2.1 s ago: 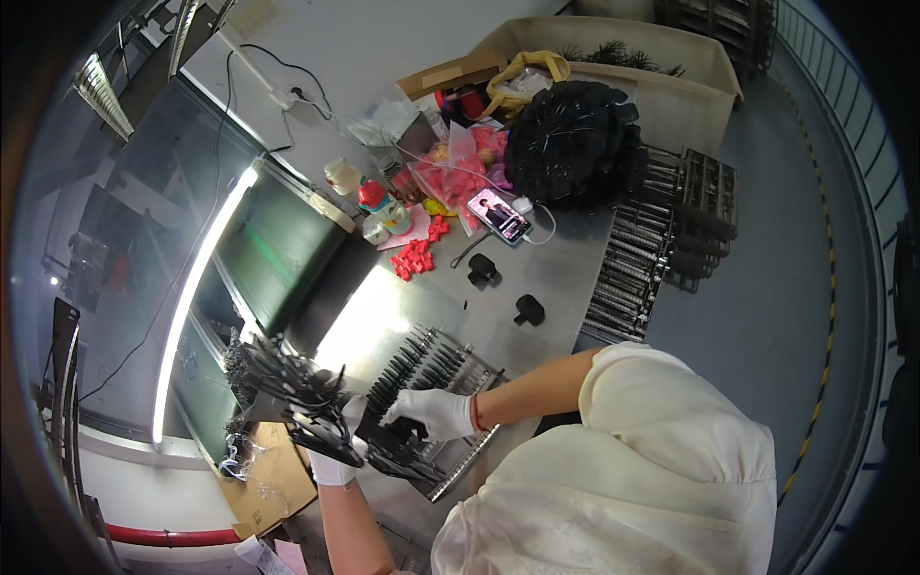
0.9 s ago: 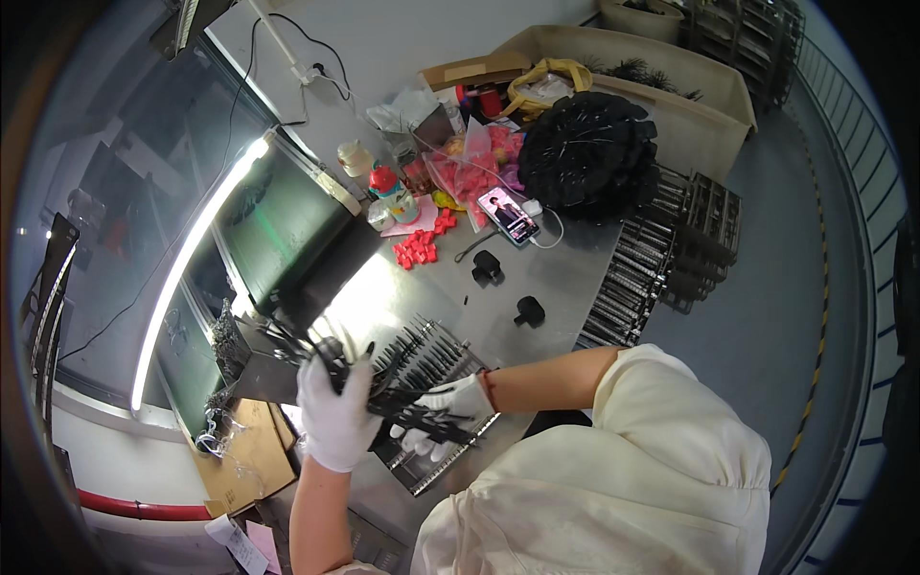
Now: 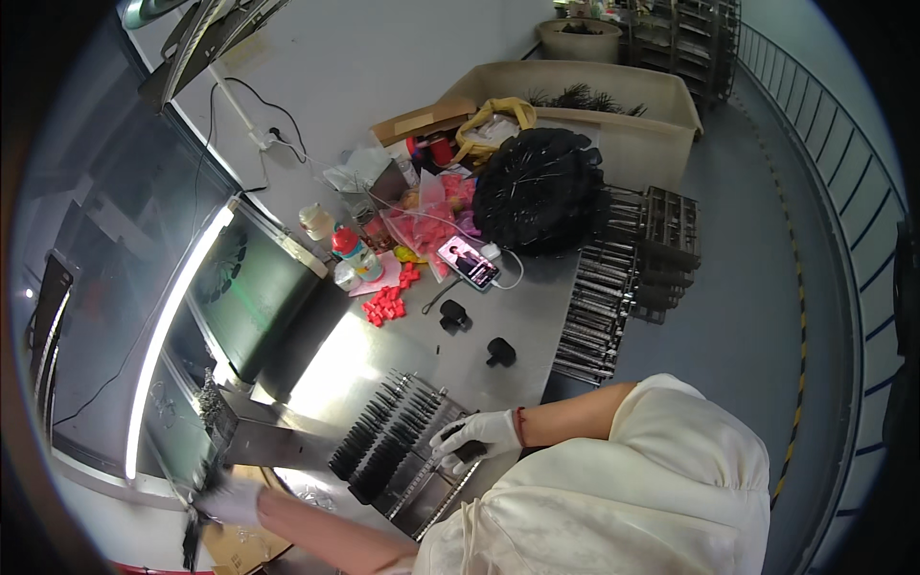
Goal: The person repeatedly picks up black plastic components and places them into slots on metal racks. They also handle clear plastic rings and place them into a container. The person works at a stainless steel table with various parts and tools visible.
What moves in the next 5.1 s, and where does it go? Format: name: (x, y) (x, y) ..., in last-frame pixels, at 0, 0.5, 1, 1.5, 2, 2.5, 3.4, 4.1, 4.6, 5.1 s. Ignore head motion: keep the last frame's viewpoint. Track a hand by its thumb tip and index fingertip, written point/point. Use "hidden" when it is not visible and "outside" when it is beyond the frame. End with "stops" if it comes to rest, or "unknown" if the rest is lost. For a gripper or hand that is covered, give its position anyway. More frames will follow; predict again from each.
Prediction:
stack of black lenses: (469, 450) (443, 442) (438, 506) (430, 500) (391, 507) (403, 500) (410, 482) (399, 496) stops
small stack of black lenses: hidden hidden hidden hidden (413, 555) (418, 560) (438, 525) (406, 555) (448, 484) (431, 459)
left hand: (239, 385)/(219, 374) (413, 447)/(435, 470) (464, 497)/(482, 491) (450, 505)/(454, 491) (404, 542)/(407, 531) (409, 545)/(410, 535) (418, 506)/(402, 493) (411, 529)/(412, 515) (481, 496)/(489, 487) (468, 498)/(471, 487)
right hand: (441, 449)/(437, 445) (441, 450)/(436, 444) (440, 522)/(428, 515) (441, 516)/(409, 490) (408, 512)/(379, 500) (418, 510)/(397, 510) (445, 474)/(413, 461) (437, 491)/(400, 460) (460, 493)/(432, 478) (445, 470)/(428, 470)

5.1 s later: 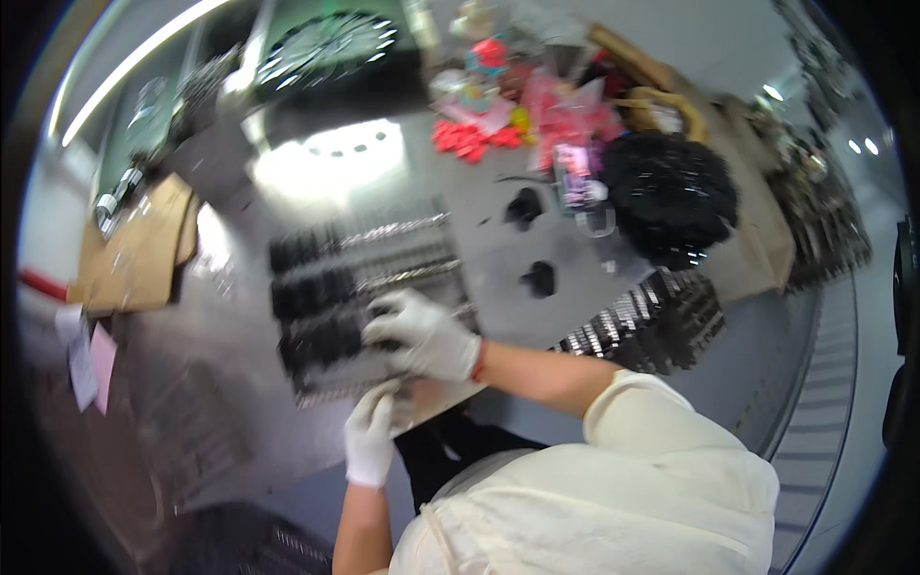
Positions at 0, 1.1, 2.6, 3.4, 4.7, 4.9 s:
small stack of black lenses: (385, 328) (417, 317) hidden hidden hidden hidden
metal rack of black lenses: (374, 302) (374, 302) (374, 302) (356, 275) (353, 304) (354, 302)
left hand: (387, 400)/(396, 387) (388, 357)/(374, 316) (395, 377)/(385, 323) (368, 302)/(361, 232) (142, 149)/(138, 149) (142, 145)/(137, 144)
right hand: (390, 352)/(373, 337) (463, 343)/(442, 298) (454, 361)/(463, 289) (437, 349)/(449, 308) (438, 369)/(467, 320) (439, 371)/(466, 321)

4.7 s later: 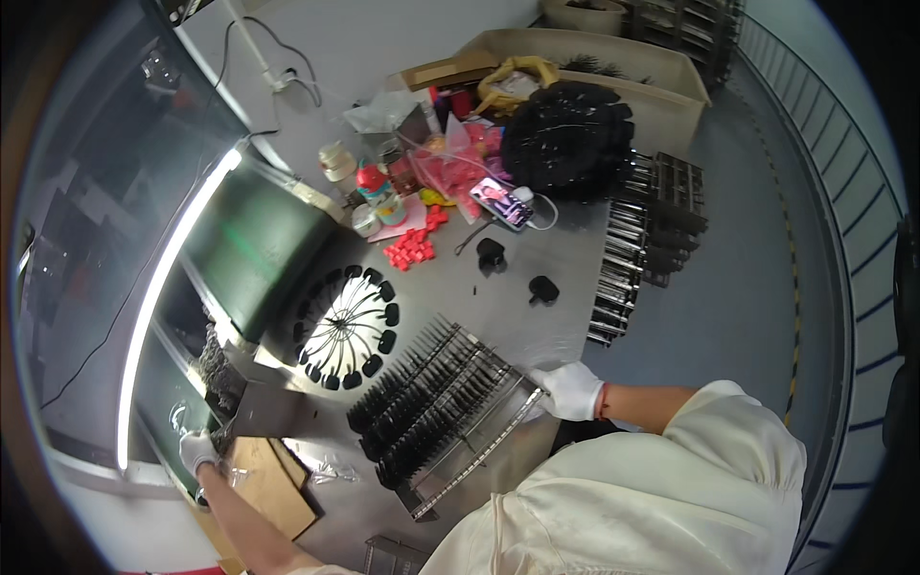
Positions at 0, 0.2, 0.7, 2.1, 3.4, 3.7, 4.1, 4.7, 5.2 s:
metal rack of black lenses: (443, 414) (443, 413) (441, 414) (454, 394) (446, 405) (450, 399) (447, 397) stops
wheel of black lenses on runner: (344, 326) (344, 326) (344, 326) (344, 326) (344, 326) (344, 326) (344, 326) (344, 326) (359, 314)
thin metal rod: hidden hidden hidden (387, 496) (458, 420) hidden hidden hidden hidden
left hand: (205, 423)/(201, 425) (202, 421)/(197, 422) (184, 535)/(181, 533) (369, 494)/(383, 493) (394, 480)/(399, 469) (406, 472)/(418, 471) (439, 486)/(417, 473) (445, 492)/(422, 479) (451, 486)/(424, 474)
right hand: (530, 409)/(523, 363) (533, 410)/(523, 364) (542, 402)/(525, 362) (549, 352)/(531, 335) (540, 377)/(527, 352) (524, 371)/(527, 351) (527, 370)/(535, 360) (365, 314)/(368, 312) (353, 305)/(361, 302)

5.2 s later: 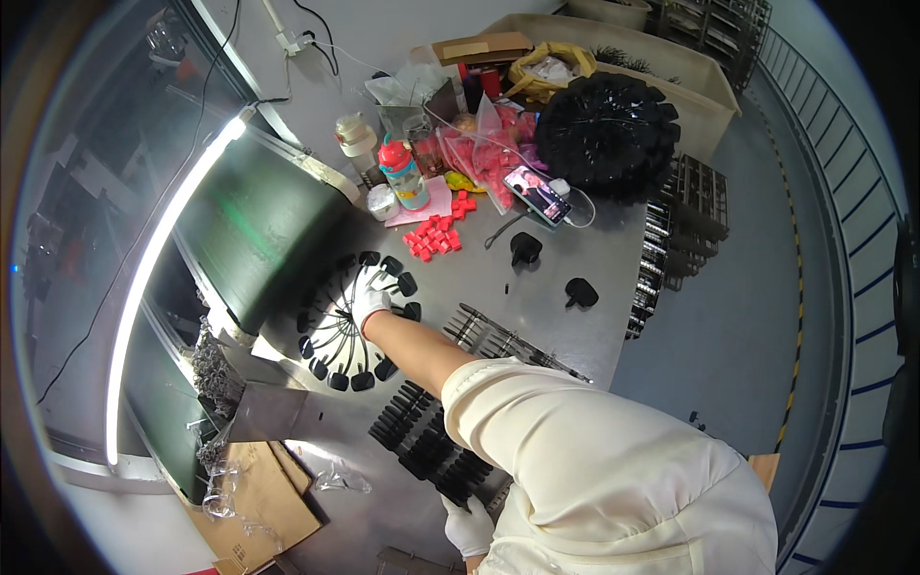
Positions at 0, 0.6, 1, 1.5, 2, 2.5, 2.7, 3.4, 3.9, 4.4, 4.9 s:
wheel of black lenses on runner: (355, 319) (462, 390) (467, 404) stops
clear curved lenses on runner: hidden (220, 518) (220, 518) (212, 485) (215, 476) outside outside outside outside outside outside
left hand: (469, 501)/(439, 489) (466, 522)/(438, 515) outside outside outside outside outside outside outside outside outside
right hand: (349, 310)/(357, 306) (492, 377)/(486, 362) (353, 505)/(344, 486) (228, 482)/(219, 464) (227, 482)/(216, 462) outside outside outside outside outside (219, 519)/(214, 501)

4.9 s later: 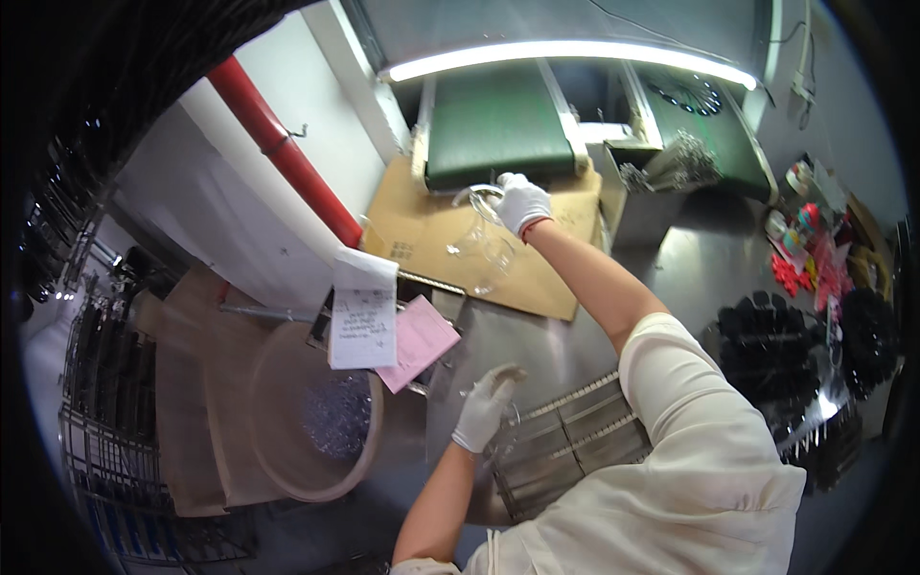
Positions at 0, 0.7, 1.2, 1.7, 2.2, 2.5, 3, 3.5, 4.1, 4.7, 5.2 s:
clear curved lenses on runner: (482, 198) (502, 331) (438, 397) (452, 382) (500, 405) (536, 409) hidden hidden hidden (522, 406) (522, 406)
clear curved lenses on runner: hidden (541, 213) (541, 213) (541, 213) (541, 213) (541, 213) (541, 213) (522, 223) (533, 387) (476, 379) (568, 396)
left hand: (510, 382)/(515, 368) (489, 373)/(473, 350) (437, 418)/(441, 422) (442, 421)/(445, 423) (472, 422)/(487, 426) (280, 409)/(301, 387) (547, 421)/(538, 361) (533, 418)/(530, 373) (511, 376)/(512, 377) (469, 409)/(471, 412) (294, 386)/(319, 368)
right hand: (489, 200)/(504, 188) (546, 306)/(521, 300) (532, 390)/(537, 391) (513, 390)/(524, 391) (508, 396)/(509, 402) (541, 387)/(547, 385) (528, 298)/(541, 303) (516, 232)/(532, 221) (564, 382)/(565, 372) (527, 383)/(542, 384) (562, 362)/(559, 370)

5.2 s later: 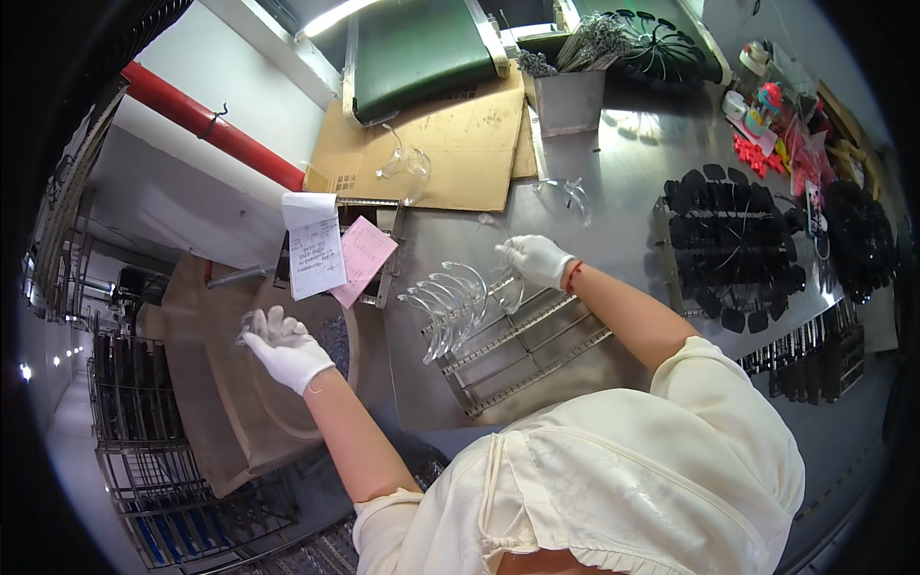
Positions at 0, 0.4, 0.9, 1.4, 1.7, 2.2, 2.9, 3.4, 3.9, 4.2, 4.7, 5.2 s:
wheel of black lenses on runner: (733, 244) (733, 244) (733, 244) (733, 244) (733, 244) (733, 244) (733, 244) (733, 244) (731, 245) (722, 242) (673, 134) (656, 130)
clear curved lenses on runner: (503, 285) (473, 276) hidden hidden hidden hidden hidden hidden hidden hidden hidden hidden
clear curved lenses on runner: (402, 162) (402, 162) (413, 149) (438, 146) (442, 222) (516, 292) (522, 250) hidden hidden hidden hidden hidden
left hand: (250, 320)/(269, 301) (457, 281)/(428, 232) (469, 293)/(454, 248) (418, 206)/(372, 151) (441, 218)/(433, 206) (387, 298)/(395, 306) (299, 300)/(320, 293) (412, 238)/(392, 211) (508, 259)/(501, 216) (653, 338)/(662, 313) (686, 356)/(671, 354) (685, 352)/(669, 352)
right hand: (493, 253)/(496, 262) (465, 241)/(489, 245) (423, 156)/(428, 162) (524, 160)/(498, 167) (539, 205)/(524, 201) (509, 260)/(517, 260) (508, 234)/(511, 240) (487, 239)/(512, 245) (746, 264)/(743, 267) (744, 260)/(741, 259) (696, 141)/(692, 138) (672, 129)/(670, 130)

